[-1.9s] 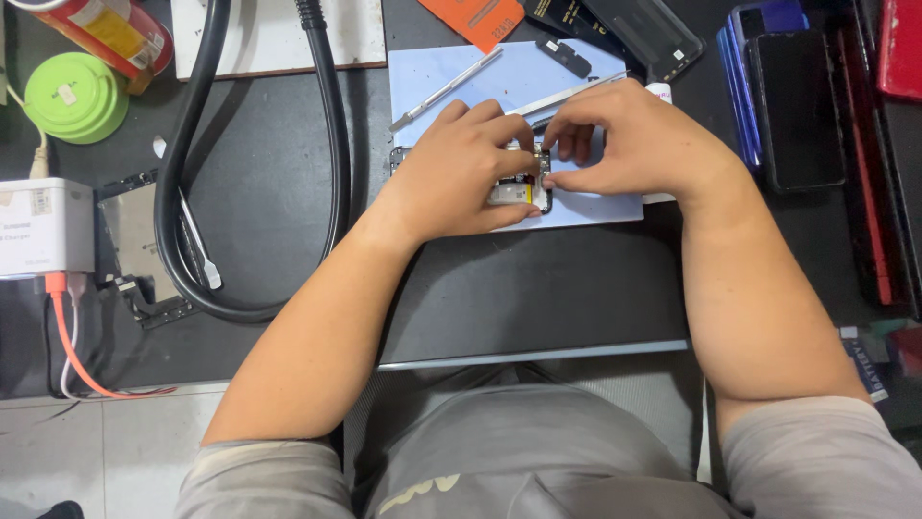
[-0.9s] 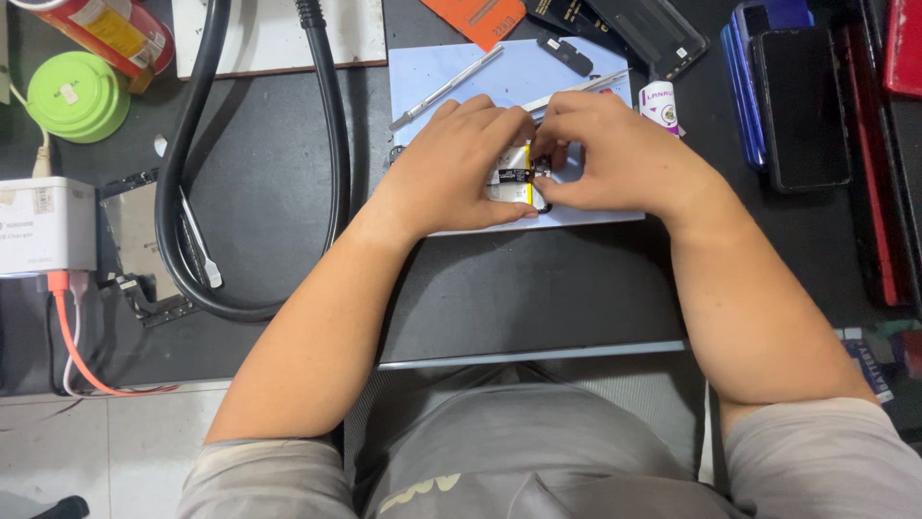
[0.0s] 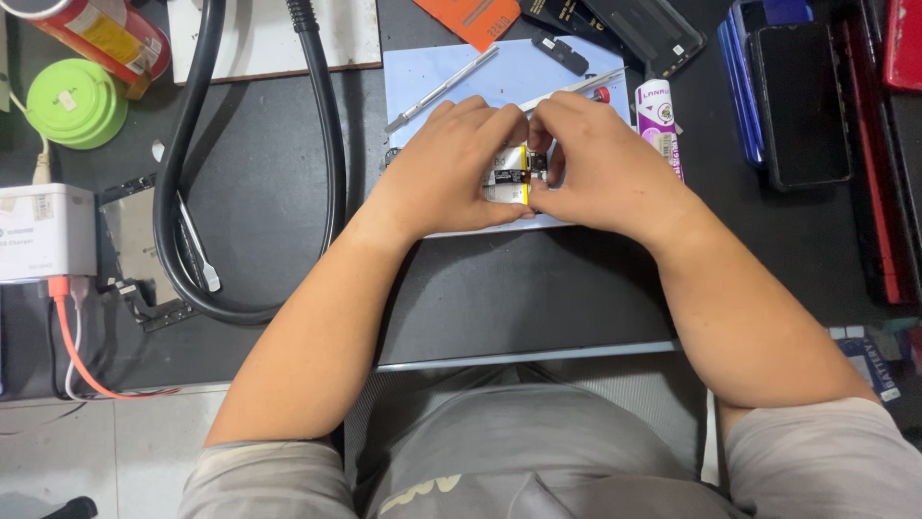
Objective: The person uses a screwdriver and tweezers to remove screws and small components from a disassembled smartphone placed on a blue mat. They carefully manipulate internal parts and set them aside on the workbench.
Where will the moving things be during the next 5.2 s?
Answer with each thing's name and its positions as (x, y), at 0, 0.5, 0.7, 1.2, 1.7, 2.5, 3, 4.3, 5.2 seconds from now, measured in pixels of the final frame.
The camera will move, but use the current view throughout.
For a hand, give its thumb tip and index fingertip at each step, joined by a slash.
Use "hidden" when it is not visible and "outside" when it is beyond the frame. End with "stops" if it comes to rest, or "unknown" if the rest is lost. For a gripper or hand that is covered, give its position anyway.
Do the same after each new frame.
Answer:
opened smartphone with exposed battery: (483, 177) (481, 178) (480, 177) (479, 175) (483, 139) (480, 139) (485, 156) (470, 159) (487, 180)
metal tweezers: (556, 94) (556, 94) (556, 94) (556, 94) hidden hidden hidden (561, 94) (603, 38)
left hand: (525, 213)/(518, 140) (526, 220)/(515, 144) (506, 223)/(505, 135) (502, 212)/(490, 138) (525, 148)/(486, 74) (517, 152)/(483, 89) (514, 172)/(480, 133) (468, 73)/(489, 76) (515, 115)/(521, 118)
right hand: (531, 191)/(539, 152) (529, 190)/(551, 144) (530, 179)/(557, 137) (526, 165)/(547, 129) (539, 104)/(556, 99) (532, 113)/(547, 98) (522, 131)/(524, 97) (583, 97)/(567, 84) (585, 53)/(598, 20)

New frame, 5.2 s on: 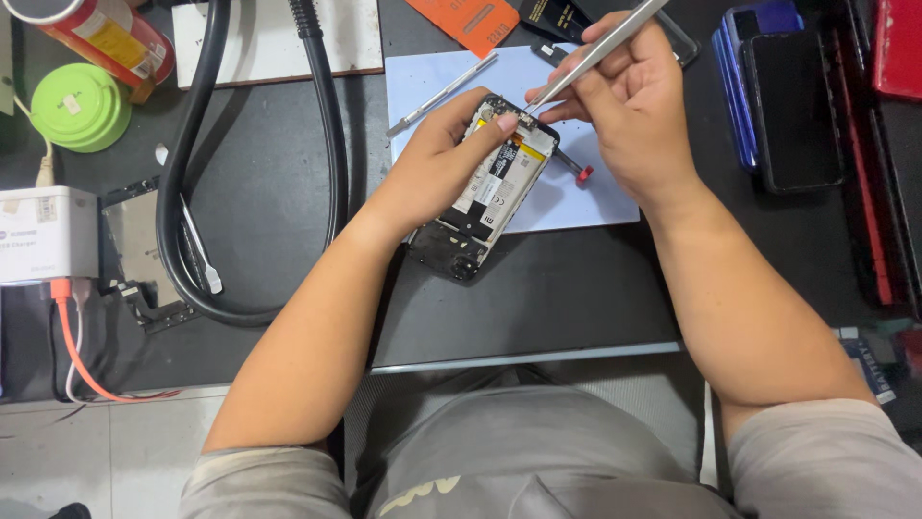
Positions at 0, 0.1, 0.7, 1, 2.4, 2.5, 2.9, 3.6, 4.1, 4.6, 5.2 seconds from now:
metal tweezers: (598, 50) (604, 50) (601, 58) (599, 59) (524, 114) (529, 115) (530, 107) (559, 74) (579, 50) (552, 75) (534, 75)
left hand: (513, 124)/(518, 128) (512, 122)/(519, 127) (512, 124)/(521, 129) (512, 124)/(517, 137) (512, 122)/(519, 125) (513, 124)/(517, 130) (504, 116)/(521, 123) (542, 208)/(490, 105) (504, 210)/(509, 119) (513, 220)/(537, 119) (514, 212)/(530, 131)
right hand: (580, 65)/(593, 34) (585, 63)/(595, 33) (582, 66)/(591, 38) (579, 69)/(588, 42) (535, 129)/(539, 115) (529, 133)/(536, 123) (529, 132)/(533, 126) (528, 125)/(529, 124) (600, 79)/(595, 61) (563, 100)/(561, 83) (553, 98)/(556, 80)

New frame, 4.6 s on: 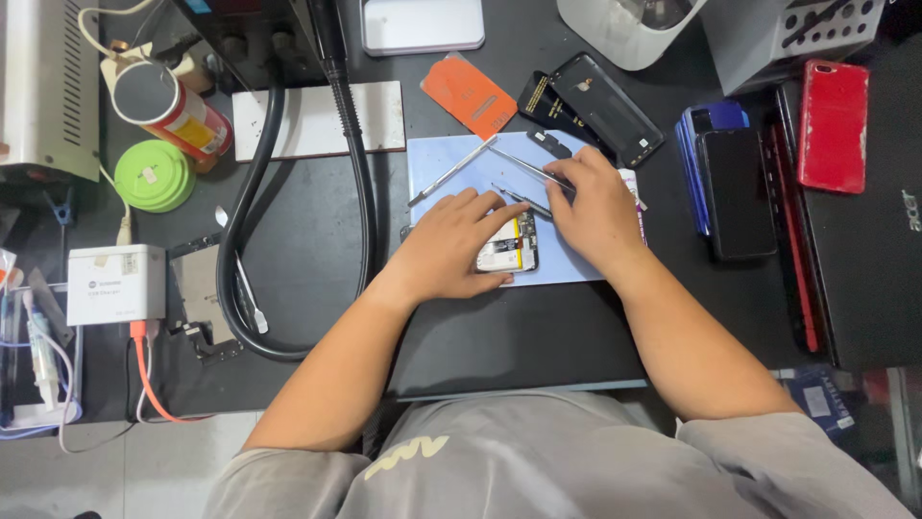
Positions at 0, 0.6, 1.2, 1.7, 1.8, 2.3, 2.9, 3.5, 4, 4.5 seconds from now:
metal tweezers: (537, 170) (521, 171) (528, 189) stops
small black plastic speaker cover: (549, 144) (549, 144) (550, 138) (550, 153) (552, 145) (560, 138) (542, 221) (551, 217) (549, 202) (565, 178)
left hand: (505, 284)/(525, 207) (507, 277)/(520, 214) (506, 281)/(517, 220) (509, 287)/(515, 225) (514, 291)/(518, 226) (515, 287)/(518, 223) (522, 285)/(513, 218) (514, 269)/(501, 234) (512, 295)/(516, 243) (523, 287)/(523, 244)
right hand: (548, 185)/(546, 171) (539, 184)/(542, 169) (553, 162)/(559, 136) (563, 170)/(558, 154) (565, 158)/(564, 144) (553, 162)/(562, 110) (536, 237)/(536, 208) (551, 221)/(579, 204) (551, 213)/(559, 164) (573, 196)/(588, 184)

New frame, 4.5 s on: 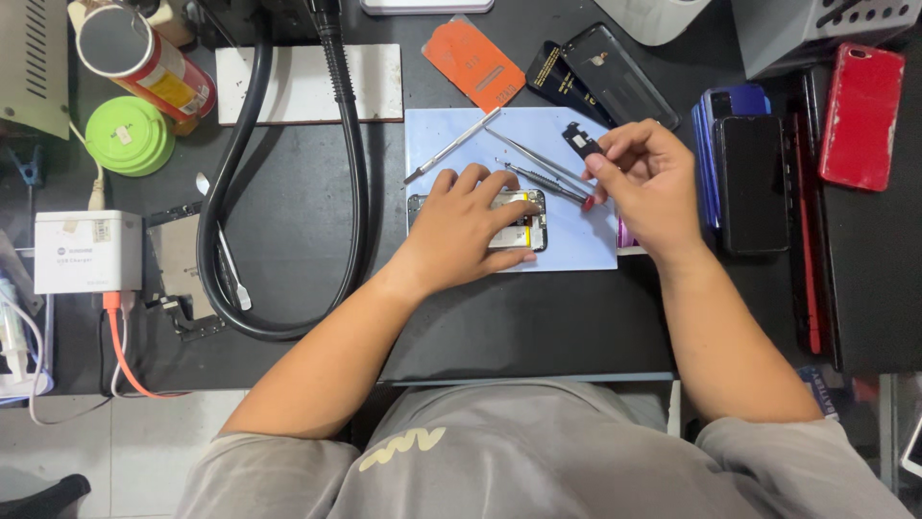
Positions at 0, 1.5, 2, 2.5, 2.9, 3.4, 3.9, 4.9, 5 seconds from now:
small black plastic speaker cover: (581, 141) (544, 221) stops
black screwdriver with red cap: (549, 185) (549, 185) (549, 185) (549, 185) (549, 185) (555, 182) (559, 164) (592, 154) (589, 155)
left hand: (529, 258)/(532, 212) (520, 262)/(525, 192) (518, 262)/(523, 189) (517, 258)/(532, 205) (517, 258)/(530, 203) (518, 260)/(534, 204) (517, 201)/(500, 173) (520, 209)/(512, 189) (519, 206)/(517, 195)
right hand: (589, 161)/(606, 148) (550, 232)/(536, 196) (544, 243)/(530, 190) (543, 240)/(538, 202) (544, 238)/(540, 198) (561, 198)/(566, 181) (571, 184)/(578, 171) (604, 151)/(645, 122) (601, 153)/(641, 125)

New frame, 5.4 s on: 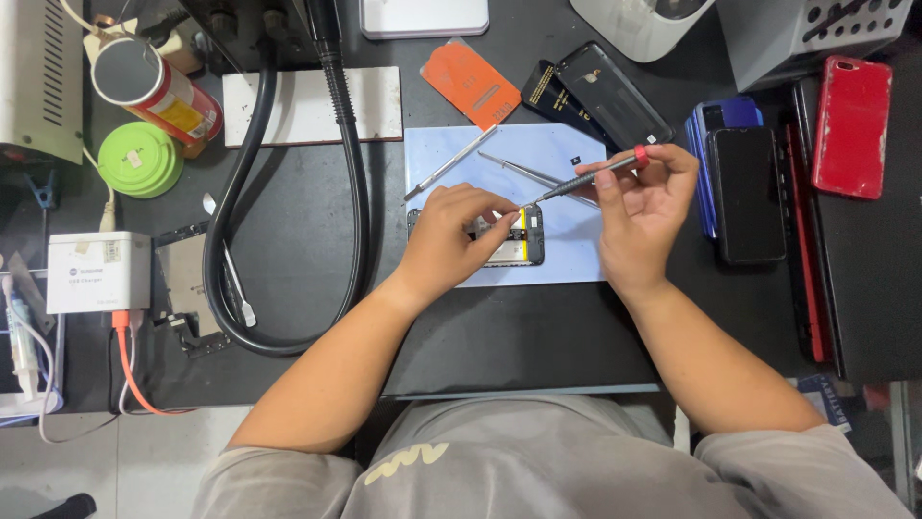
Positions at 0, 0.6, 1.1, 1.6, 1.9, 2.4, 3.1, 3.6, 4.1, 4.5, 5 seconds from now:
black screwdriver with red cap: (585, 179) (574, 198) (566, 208) (593, 182) (582, 190) (571, 194) (566, 203) (567, 193) (565, 197) (560, 196) (540, 184)
left hand: (511, 220)/(513, 214) (514, 227)/(510, 222) (519, 224)/(514, 217) (529, 285)/(538, 239) (534, 282)/(538, 235) (531, 279)/(535, 233) (535, 265)/(533, 237) (535, 258)/(534, 238) (532, 260)/(529, 236) (536, 254)/(527, 212) (536, 219)/(528, 201)
right hand: (599, 175)/(643, 153) (575, 198)/(629, 176) (555, 221)/(607, 199) (584, 190)/(632, 162) (574, 195)/(616, 167) (561, 200)/(597, 169) (564, 211)/(591, 185) (564, 202)/(598, 167) (556, 207)/(588, 173) (549, 215)/(578, 172) (541, 225)/(574, 175)

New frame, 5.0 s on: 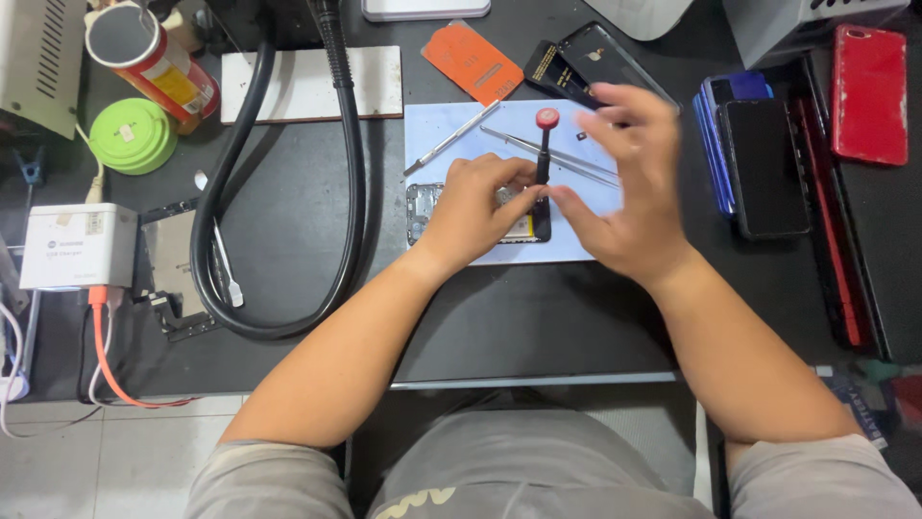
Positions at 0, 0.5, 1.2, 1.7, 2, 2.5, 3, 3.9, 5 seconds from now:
black screwdriver with red cap: (543, 160) (533, 165) (510, 156) (533, 170) (521, 149) (561, 148) (590, 136) stops
left hand: (541, 196)/(532, 178) (539, 197)/(527, 185) (517, 191)/(507, 181) (540, 201)/(526, 190) (525, 185)/(517, 168) (538, 203)/(530, 167) (539, 194)/(526, 185) (532, 189)/(524, 189) (527, 181)/(518, 181)
right hand: (547, 183)/(579, 116) (524, 430)/(503, 362) outside/(432, 500) outside (546, 198)/(584, 129) (550, 161)/(596, 102) (574, 141)/(637, 85) (578, 136)/(644, 90) (583, 141)/(650, 96)

